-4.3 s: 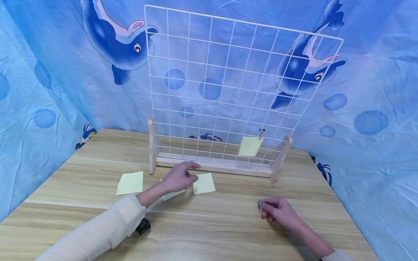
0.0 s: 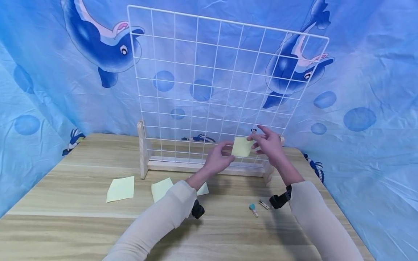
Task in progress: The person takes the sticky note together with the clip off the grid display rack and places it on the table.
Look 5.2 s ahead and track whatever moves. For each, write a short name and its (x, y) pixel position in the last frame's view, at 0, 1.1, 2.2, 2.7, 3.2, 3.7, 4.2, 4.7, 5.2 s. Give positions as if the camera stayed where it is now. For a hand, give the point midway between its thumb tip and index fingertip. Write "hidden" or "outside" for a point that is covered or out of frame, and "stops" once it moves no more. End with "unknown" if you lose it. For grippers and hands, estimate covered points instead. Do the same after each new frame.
pale yellow sticky note: (242, 147) (244, 147) (243, 152) (238, 155) (230, 163) (226, 171) (225, 178) (224, 182) (223, 184)
small wooden clip with dark decoration: (253, 133) (254, 134) (256, 133) (258, 137) (256, 151) (257, 171) (259, 198) (263, 214) (263, 216)
left hand: (231, 151) (236, 154) (232, 160) (226, 163) (218, 170) (214, 176) (215, 182) (214, 185) (213, 186)
right hand: (252, 129) (251, 130) (255, 130) (256, 134) (254, 149) (255, 170) (257, 196) (259, 213) (259, 215)

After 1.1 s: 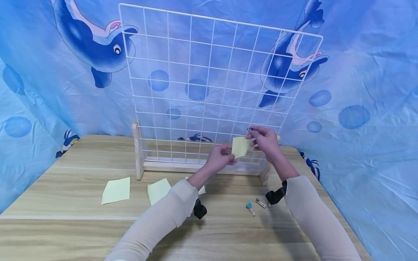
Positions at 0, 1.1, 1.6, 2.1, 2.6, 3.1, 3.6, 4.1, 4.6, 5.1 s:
pale yellow sticky note: (240, 146) (239, 151) (234, 154) (226, 162) (223, 170) (222, 177) (221, 181) (219, 183) stops
small wooden clip with dark decoration: (250, 133) (252, 132) (254, 136) (252, 150) (253, 170) (256, 197) (260, 213) stops
left hand: (232, 154) (229, 159) (223, 162) (214, 169) (211, 176) (212, 182) (211, 185) (210, 186) stops
right hand: (247, 129) (250, 129) (252, 133) (250, 148) (252, 168) (254, 195) (256, 212) (256, 214) (256, 211) (256, 210)

